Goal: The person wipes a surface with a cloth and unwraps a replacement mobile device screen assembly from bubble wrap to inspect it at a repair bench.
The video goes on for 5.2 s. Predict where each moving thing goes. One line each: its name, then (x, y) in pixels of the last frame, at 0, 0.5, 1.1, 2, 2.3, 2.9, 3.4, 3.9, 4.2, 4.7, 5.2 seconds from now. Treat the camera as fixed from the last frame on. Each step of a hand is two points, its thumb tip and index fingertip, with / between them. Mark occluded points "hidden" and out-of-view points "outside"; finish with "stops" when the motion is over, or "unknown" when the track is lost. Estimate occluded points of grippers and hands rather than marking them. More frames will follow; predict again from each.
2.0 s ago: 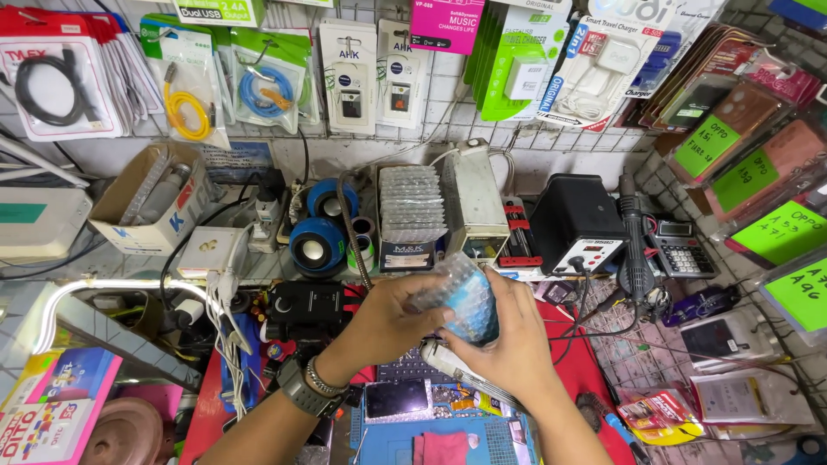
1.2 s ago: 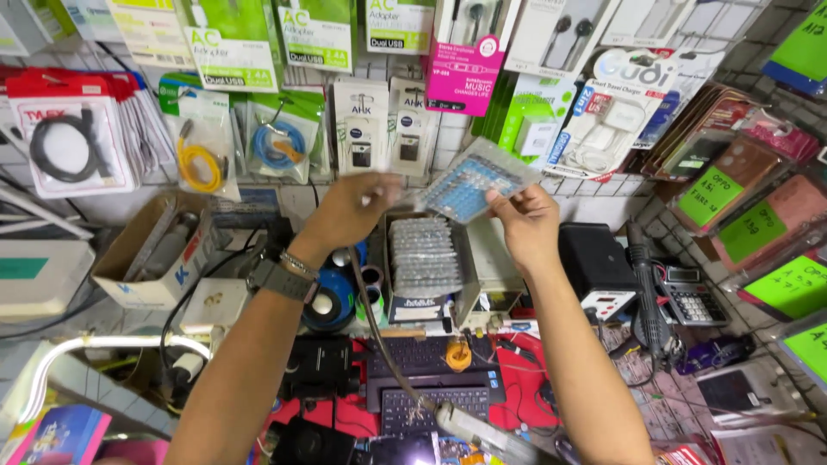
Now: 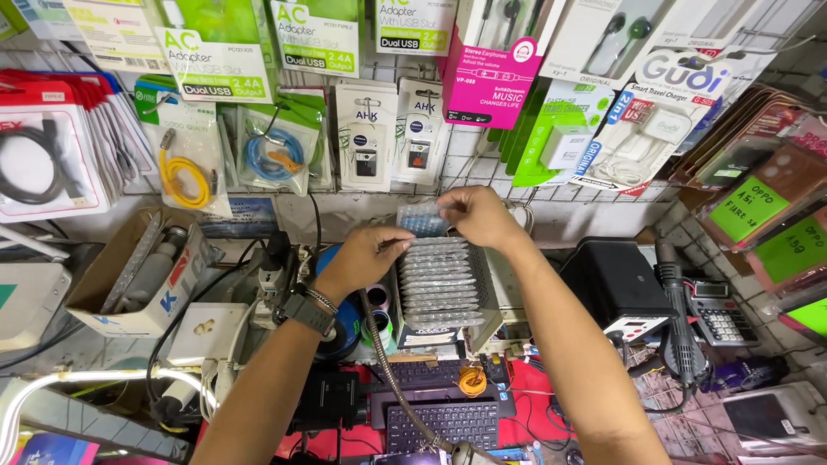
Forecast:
blue screen in bubble wrap: (424, 222) (420, 215) (424, 213) (426, 224) (428, 222) (449, 197) (444, 209) (410, 231) hidden hidden hidden
bubble wrap sleeve marked Y55 Y53 Y51: hidden hidden (431, 232) (380, 202) (381, 202) (362, 201) (356, 203) (358, 222) (345, 231) (341, 237) (334, 243)
white-framed replacement phone screen: hidden hidden hidden (382, 209) (383, 208) (365, 207) (358, 208) (361, 228) (348, 237) (344, 243) (337, 249)
left hand: (405, 239)/(417, 231) (403, 236)/(414, 229) (403, 227)/(414, 220) (328, 179)/(337, 176) (327, 180)/(336, 177) (307, 179)/(313, 175) (298, 184)/(306, 178) (302, 203)/(312, 199) (282, 213)/(289, 207) (273, 220)/(286, 214) (262, 224)/(272, 220)
right hand: (447, 211)/(434, 204) (440, 198)/(432, 194) (443, 209)/(435, 201) (441, 220)/(439, 202) (446, 212)/(439, 207) (479, 175)/(468, 167) (460, 189)/(455, 179) (419, 226)/(418, 218) (419, 297)/(411, 222) (454, 313)/(423, 268) (446, 334)/(428, 274)

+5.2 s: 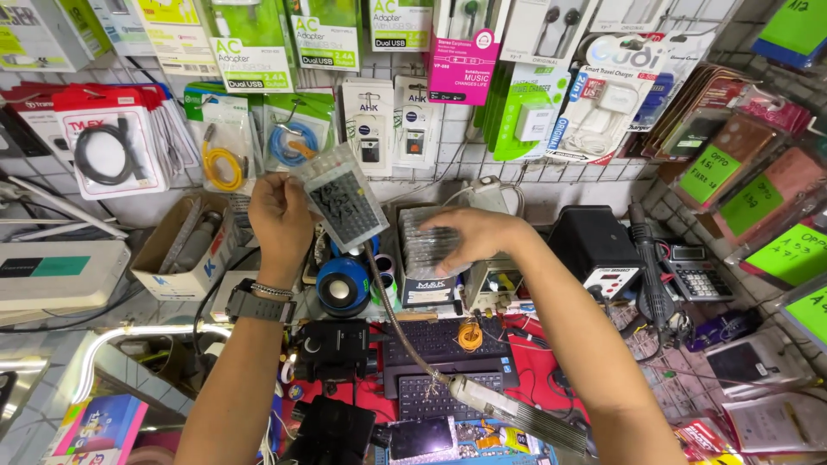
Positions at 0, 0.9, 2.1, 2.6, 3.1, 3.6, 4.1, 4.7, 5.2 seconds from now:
bubble wrap sleeve marked Y55 Y53 Y51: (342, 199) (341, 198) (349, 196) (467, 291) (482, 376) (483, 366) (490, 365) (503, 364) (517, 367)
white-framed replacement phone screen: (345, 204) (343, 203) (352, 202) (467, 300) (483, 378) (485, 368) (491, 366) (487, 356) (460, 324)
left hand: (286, 182)/(294, 181) (290, 184)/(298, 183) (297, 172)/(304, 172) (429, 255)/(434, 238) (470, 357)/(484, 350) (427, 347)/(442, 341) (451, 356)/(455, 341) (436, 338)/(436, 346) (421, 308)/(423, 303)
right hand: (435, 270)/(420, 227) (432, 167)/(430, 168) (431, 187)/(430, 170) (476, 329)/(471, 332) (519, 464)/(483, 379) (509, 421)/(526, 344) (515, 409)/(524, 333) (525, 410)/(538, 336) (524, 420)/(563, 349)

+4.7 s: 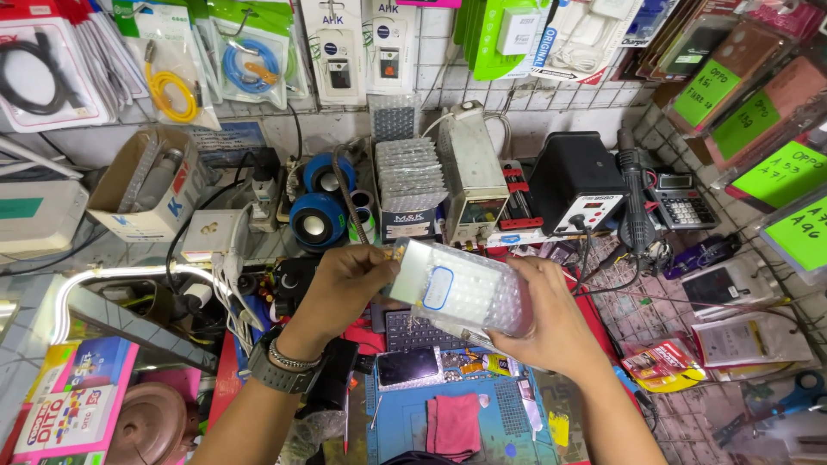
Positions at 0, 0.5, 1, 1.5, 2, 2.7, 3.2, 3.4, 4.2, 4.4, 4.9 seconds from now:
bubble wrap sleeve marked Y55 Y53 Y51: (473, 292) (488, 295) (485, 339) (481, 350) (486, 346) (487, 344) (485, 341) (484, 341) (474, 305) (474, 307) (475, 360)
white-framed replacement phone screen: (455, 284) (426, 253) (442, 252) (451, 262) (449, 258) (445, 255) (442, 253) (443, 252) (460, 266) (456, 279) (462, 288)
left hand: (402, 267)/(403, 275) (385, 237)/(388, 232) (418, 209)/(426, 205) (436, 219)/(443, 218) (422, 220)/(432, 217) (416, 242)/(425, 216) (411, 240)/(420, 212) (412, 245)/(422, 215) (432, 272)/(437, 242) (433, 286)/(437, 246) (437, 259)/(432, 225)
right hand: (494, 334)/(508, 263) (494, 344)/(534, 276) (471, 376)/(533, 331) (465, 384)/(529, 344) (471, 383)/(532, 339) (473, 379)/(536, 336) (471, 382)/(534, 334) (469, 380)/(533, 330) (450, 337)/(511, 278) (454, 341)/(492, 282) (505, 351)/(432, 332)

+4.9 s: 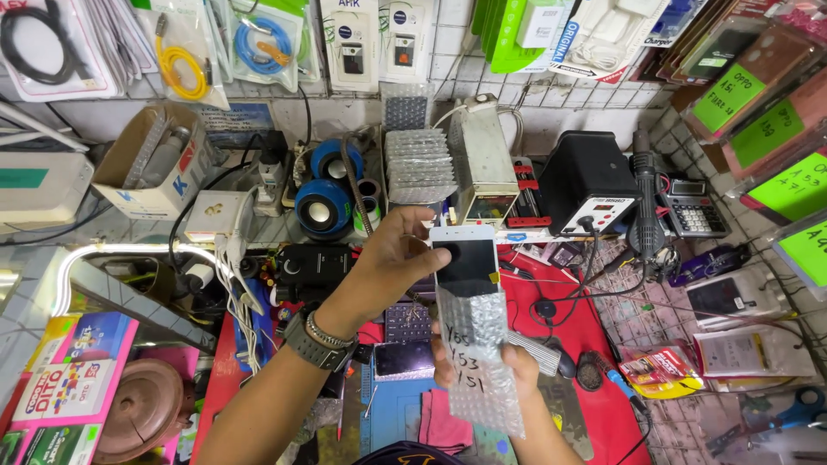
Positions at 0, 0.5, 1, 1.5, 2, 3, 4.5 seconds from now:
bubble wrap sleeve marked Y55 Y53 Y51: (477, 360) (479, 358) (478, 365) (482, 355) (485, 360) (473, 307) (476, 313)
white-framed replacement phone screen: (468, 287) (465, 282) (452, 270) (455, 289) (456, 301) (463, 285) (475, 311)
left hand: (444, 257)/(440, 221) (433, 253)/(439, 254) (417, 241)/(422, 241) (426, 255)/(419, 264) (427, 270)/(441, 258) (428, 270)/(433, 266) (443, 288)/(448, 296)
right hand: (508, 353)/(434, 329) (513, 359)/(424, 347) (519, 365)/(423, 357) (528, 360)/(432, 340) (509, 369)/(438, 334) (454, 344)/(512, 289) (457, 346)/(515, 293)

